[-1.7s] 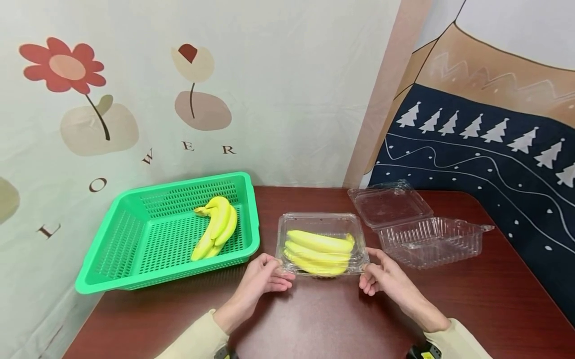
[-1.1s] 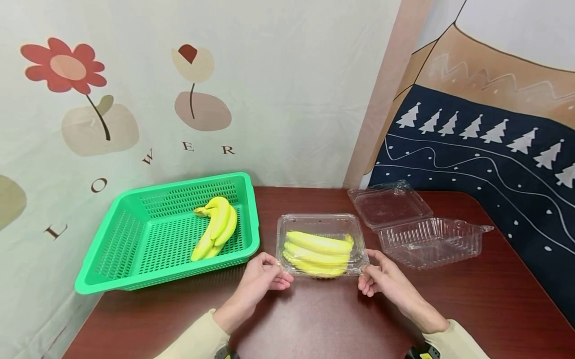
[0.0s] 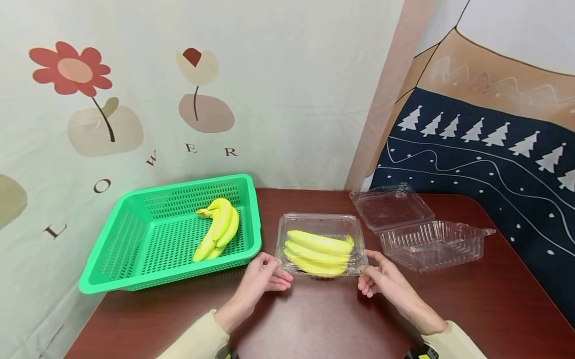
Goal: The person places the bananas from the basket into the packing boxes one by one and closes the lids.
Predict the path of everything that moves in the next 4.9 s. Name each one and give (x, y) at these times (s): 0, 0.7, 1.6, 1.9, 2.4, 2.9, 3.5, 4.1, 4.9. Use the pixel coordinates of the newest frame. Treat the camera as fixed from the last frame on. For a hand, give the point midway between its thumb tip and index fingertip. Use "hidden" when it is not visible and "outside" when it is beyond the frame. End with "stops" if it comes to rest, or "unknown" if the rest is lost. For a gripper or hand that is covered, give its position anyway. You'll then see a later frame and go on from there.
bunch of yellow bananas: (220, 228) (220, 228) (220, 228) (220, 228) (220, 228) (220, 228) (220, 228) (218, 232) (201, 244)
left hand: (272, 264) (265, 268) (262, 254) (247, 243) (225, 231) (213, 218) (213, 216) (220, 228) (202, 230)
right hand: (354, 260) (364, 253) (373, 247) (369, 240) (343, 239) (308, 247) (260, 267) (237, 276) (235, 280)

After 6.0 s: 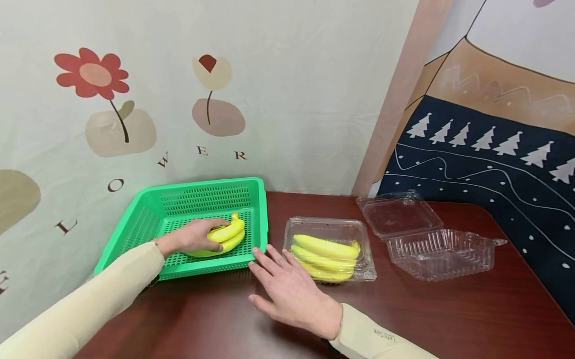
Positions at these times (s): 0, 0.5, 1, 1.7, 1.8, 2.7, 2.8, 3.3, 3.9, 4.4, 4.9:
bunch of yellow bananas: (221, 238) (218, 237) (215, 225) (242, 210) (249, 210) (322, 217) (327, 219) (350, 221) (356, 222) (357, 222) (387, 229)
left hand: (218, 237) (214, 237) (210, 226) (237, 215) (244, 216) (315, 224) (320, 225) (342, 227) (349, 227) (351, 226) (379, 232)
right hand: (241, 282) (244, 281) (269, 278) (328, 266) (334, 265) (417, 241) (426, 237) (475, 221) (486, 221) (477, 235) (471, 248)

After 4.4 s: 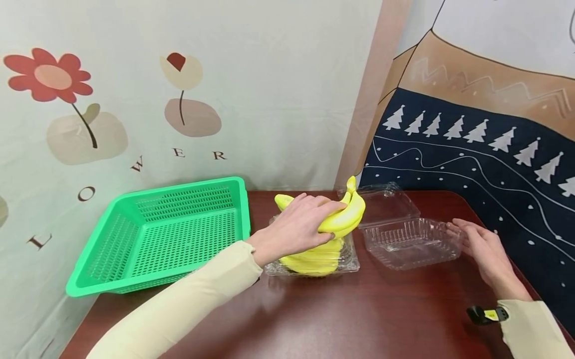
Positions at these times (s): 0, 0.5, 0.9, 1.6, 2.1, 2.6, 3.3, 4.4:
bunch of yellow bananas: (336, 216) (365, 221) (397, 223) (422, 237) (420, 245) (417, 251) (417, 257) (420, 267)
clear plastic clamshell box: (403, 232) (401, 239) (406, 252) (398, 244) (397, 242) (396, 242) (395, 242) (404, 247)
left hand: (332, 221) (359, 224) (393, 229) (423, 244) (421, 250) (418, 257) (416, 263) (418, 272)
right hand: (452, 221) (447, 234) (445, 242) (442, 245) (442, 246) (438, 247) (436, 250) (442, 262)

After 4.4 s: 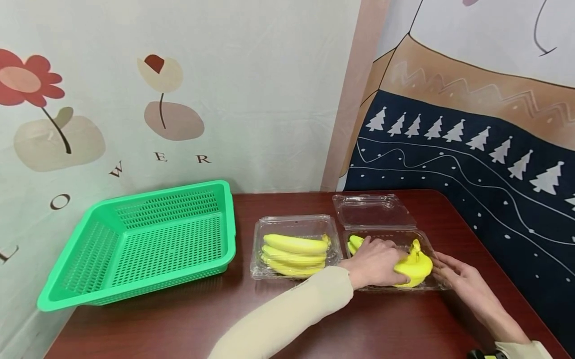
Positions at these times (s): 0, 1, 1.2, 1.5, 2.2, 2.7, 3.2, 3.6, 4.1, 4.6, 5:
left hand: (402, 270) (365, 222) (358, 219) (358, 221) (358, 221) (351, 215) (348, 209) (347, 200) (346, 198) (347, 201) (352, 213)
right hand: (425, 259) (425, 228) (418, 223) (410, 221) (410, 216) (418, 212) (416, 212) (419, 213) (426, 212) (432, 213) (442, 213)

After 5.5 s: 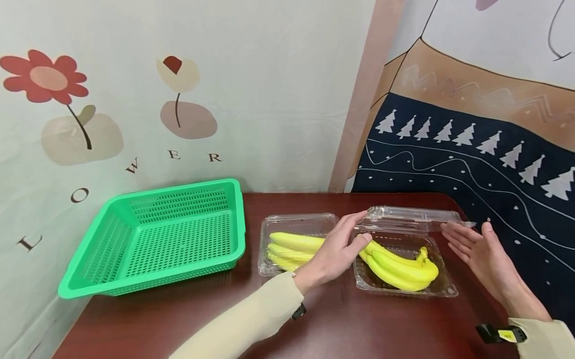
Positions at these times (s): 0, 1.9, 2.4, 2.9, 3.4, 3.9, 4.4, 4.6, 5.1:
clear plastic clamshell box: (406, 252) (404, 265) stops
left hand: (362, 223) (361, 291) (359, 296) (358, 300) (357, 296) (359, 288) (358, 285) stops
right hand: (455, 223) (443, 259) (445, 268) (445, 275) (449, 285) (444, 289) (444, 290) (445, 290) (446, 280)

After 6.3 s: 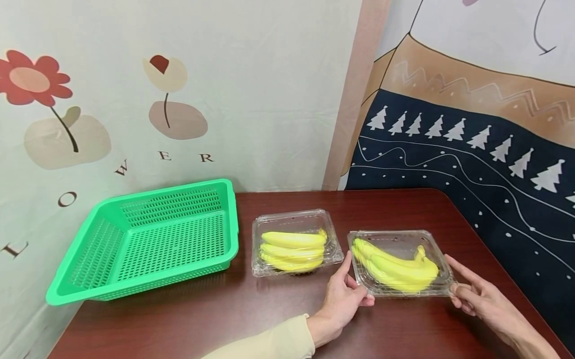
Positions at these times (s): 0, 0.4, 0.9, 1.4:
bunch of yellow bananas: (396, 269) (397, 268) (395, 267) (392, 257)
clear plastic clamshell box: (400, 264) (400, 263) (398, 262) (396, 252)
right hand: (440, 274) (440, 274) (438, 268) (435, 259)

